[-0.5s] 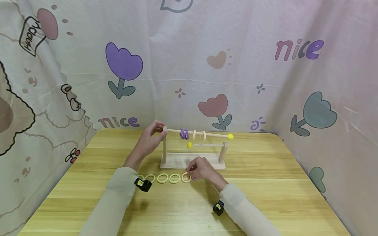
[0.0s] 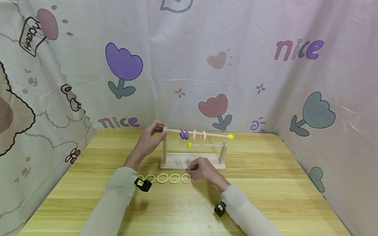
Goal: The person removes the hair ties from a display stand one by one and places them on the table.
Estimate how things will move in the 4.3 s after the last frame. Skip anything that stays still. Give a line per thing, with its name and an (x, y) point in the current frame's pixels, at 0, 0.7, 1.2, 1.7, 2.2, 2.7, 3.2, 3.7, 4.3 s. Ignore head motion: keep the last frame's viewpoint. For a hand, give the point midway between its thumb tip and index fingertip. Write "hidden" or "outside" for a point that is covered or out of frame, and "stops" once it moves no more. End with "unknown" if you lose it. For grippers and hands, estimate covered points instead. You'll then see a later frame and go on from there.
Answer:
peach hair tie: (204, 136) (204, 136) (204, 135) (204, 135) (204, 135) (207, 136) (215, 137) (221, 137) (227, 137)
right hand: (184, 175) (195, 153) (203, 139) (201, 137) (203, 137) (207, 137) (215, 137) (222, 138) (228, 139)

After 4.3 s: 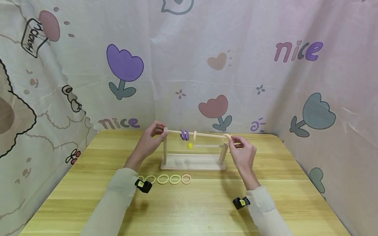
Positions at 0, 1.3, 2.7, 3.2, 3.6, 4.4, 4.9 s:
peach hair tie: (227, 138) (236, 139) (220, 158) (212, 167) (207, 170) (199, 176) (198, 178)
right hand: (228, 139) (237, 138) (219, 157) (210, 165) (206, 168) (198, 175) (196, 176)

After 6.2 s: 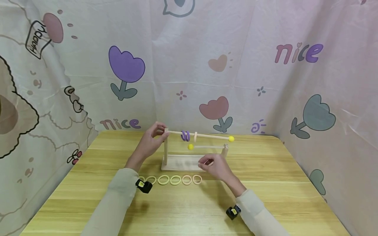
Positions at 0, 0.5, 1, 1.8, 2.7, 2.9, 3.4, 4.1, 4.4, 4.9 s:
peach hair tie: (196, 137) (196, 137) (195, 136) (201, 137) (213, 137) (216, 137) (222, 138) (229, 139) (231, 140) (234, 139)
right hand: (195, 166) (195, 146) (191, 142) (200, 140) (213, 138) (217, 139) (223, 139) (230, 140) (233, 140) (235, 138)

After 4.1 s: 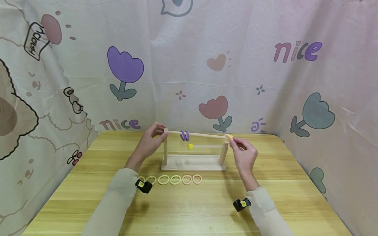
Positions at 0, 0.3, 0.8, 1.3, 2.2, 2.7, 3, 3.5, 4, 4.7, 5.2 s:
peach hair tie: (229, 138) (231, 139) (233, 139) (238, 139) (232, 152) (225, 160) (222, 164) (215, 171) (212, 174) (210, 175) (208, 176)
right hand: (229, 139) (232, 139) (235, 138) (240, 139) (233, 152) (226, 159) (221, 164) (215, 170) (212, 172) (209, 174) (207, 175)

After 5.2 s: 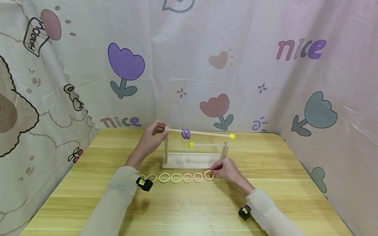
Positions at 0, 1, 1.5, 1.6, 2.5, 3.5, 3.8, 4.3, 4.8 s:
right hand: (208, 174) (205, 175) (206, 175) (206, 173) (201, 153) (194, 143) (192, 141) (190, 141) (187, 140)

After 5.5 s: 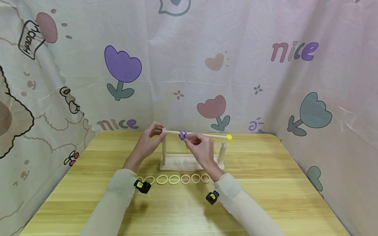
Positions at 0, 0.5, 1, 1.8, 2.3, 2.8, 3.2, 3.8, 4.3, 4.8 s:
purple hair tie: (185, 135) (186, 135) (188, 136) (198, 137) (204, 137) (208, 136) (211, 137) (215, 137) (219, 137) (222, 138)
right hand: (182, 139) (181, 139) (185, 139) (195, 139) (202, 139) (207, 139) (211, 139) (215, 139) (219, 139) (223, 140)

